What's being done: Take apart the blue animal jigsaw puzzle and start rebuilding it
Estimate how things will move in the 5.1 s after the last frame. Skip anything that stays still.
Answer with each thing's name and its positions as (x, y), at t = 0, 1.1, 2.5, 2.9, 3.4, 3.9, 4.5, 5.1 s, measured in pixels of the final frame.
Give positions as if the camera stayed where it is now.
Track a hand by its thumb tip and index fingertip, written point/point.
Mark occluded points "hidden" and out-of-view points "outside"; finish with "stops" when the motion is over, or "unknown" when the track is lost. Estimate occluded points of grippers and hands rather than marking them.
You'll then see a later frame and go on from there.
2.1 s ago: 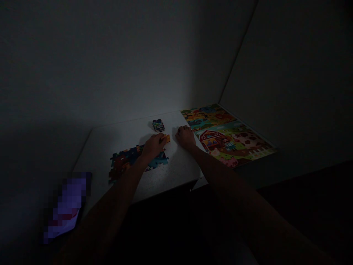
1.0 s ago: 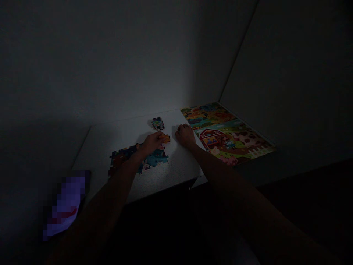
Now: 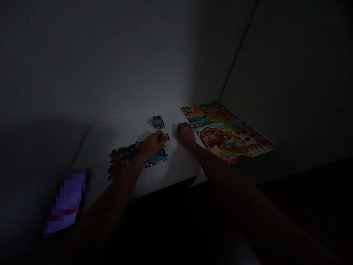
orange puzzle piece: (165, 136) (154, 117) (156, 120) (156, 120) (156, 120) hidden hidden hidden
pink patterned puzzle piece: hidden (165, 137) (165, 137) (165, 137) (164, 136) (159, 120) stops
left hand: (166, 137)/(163, 138) (154, 116)/(154, 116) (136, 152)/(139, 146) (139, 159)/(140, 154) stops
right hand: (178, 130)/(178, 128) (177, 130)/(178, 128) (168, 137)/(169, 131) (166, 141)/(166, 133) (164, 138)/(166, 133) (161, 120)/(162, 117) (155, 116)/(157, 115) (159, 117)/(160, 115)

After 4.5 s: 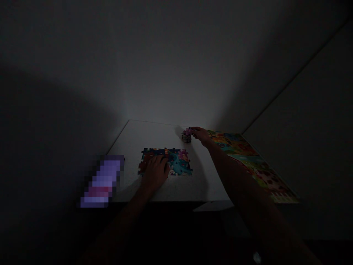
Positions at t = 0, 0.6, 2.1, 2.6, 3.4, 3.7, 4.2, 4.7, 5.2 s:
dark red puzzle piece: (142, 168) (142, 168) hidden (149, 170) (154, 178) stops
left hand: (168, 165)/(168, 161) (168, 165)/(168, 160) (159, 165)/(163, 158) (151, 176)/(151, 165) (155, 183)/(155, 178) (150, 168)/(152, 165) (154, 166)/(155, 160) (157, 182)/(155, 168) (156, 185)/(152, 171)
right hand: (189, 130)/(190, 130) (189, 132)/(189, 130) (184, 157)/(185, 151) (185, 155)/(185, 151) (187, 154)/(186, 151) (187, 153)/(186, 152) (187, 153)/(186, 151) (186, 153)/(188, 147) (187, 154)/(189, 149)

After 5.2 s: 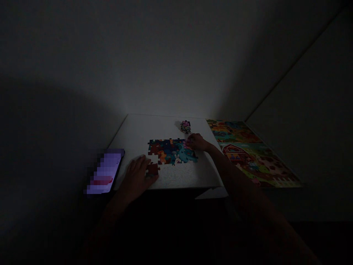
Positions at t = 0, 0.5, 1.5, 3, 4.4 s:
dark red puzzle piece: (153, 169) (157, 172) (173, 170) (173, 171) hidden
pink and purple puzzle piece: (188, 141) (189, 141) (190, 142) (192, 142) (171, 171)
left hand: (156, 175)/(151, 162) (157, 177)/(155, 167) (175, 176)/(174, 167) (175, 177)/(173, 167) (163, 168)/(166, 166)
right hand: (186, 144)/(188, 139) (188, 141)/(190, 138) (191, 139)/(189, 136) (194, 138)/(192, 138) (174, 168)/(173, 166)

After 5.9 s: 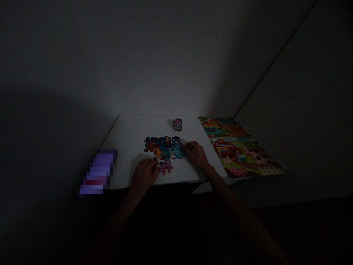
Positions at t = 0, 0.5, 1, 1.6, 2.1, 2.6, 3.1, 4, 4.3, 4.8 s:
red-orange puzzle piece: (151, 146) (151, 146) (150, 148) (149, 146) (149, 144) (150, 140) (151, 139) (161, 157) (166, 165) (167, 166)
left hand: (154, 166)/(158, 166) (148, 158)/(153, 153) (149, 153)/(151, 145) (148, 151)/(151, 145) (148, 148)/(152, 143) (148, 139)/(148, 139) (149, 139)/(150, 137) (157, 166)/(162, 160) (160, 173)/(168, 166) (163, 174)/(170, 165)

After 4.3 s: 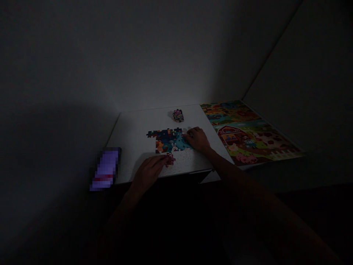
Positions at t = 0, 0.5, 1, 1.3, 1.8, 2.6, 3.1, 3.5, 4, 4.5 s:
blue and teal puzzle piece: (178, 131) (178, 131) (178, 131) (178, 131) (178, 131) (174, 130) (175, 131) (175, 130) (172, 130) (164, 154)
left hand: (162, 166)/(170, 159) (166, 167)/(172, 157) (166, 165)/(168, 154) (166, 166)/(168, 154) (164, 163)/(166, 151) (157, 147)/(157, 140) stops
right hand: (185, 135)/(187, 134) (184, 135)/(187, 134) (184, 135)/(187, 134) (186, 135)/(187, 134) (186, 135)/(187, 133) (177, 133)/(179, 129) (175, 134)/(179, 128) (175, 134)/(179, 128) (174, 133)/(179, 130) (169, 153)/(173, 149)

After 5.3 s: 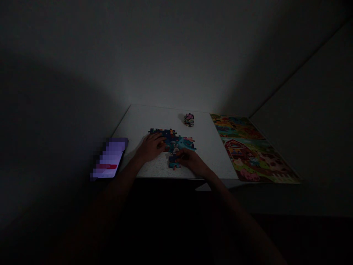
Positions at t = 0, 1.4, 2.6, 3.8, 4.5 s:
blue and teal puzzle piece: (174, 160) (174, 160) (190, 157) stops
left hand: (165, 145)/(166, 139) (164, 144)/(165, 139) (173, 166)/(173, 159) (171, 169)/(172, 158) (173, 170)/(171, 159)
right hand: (176, 161)/(177, 157) (179, 168)/(176, 163) (190, 161)/(193, 157) stops

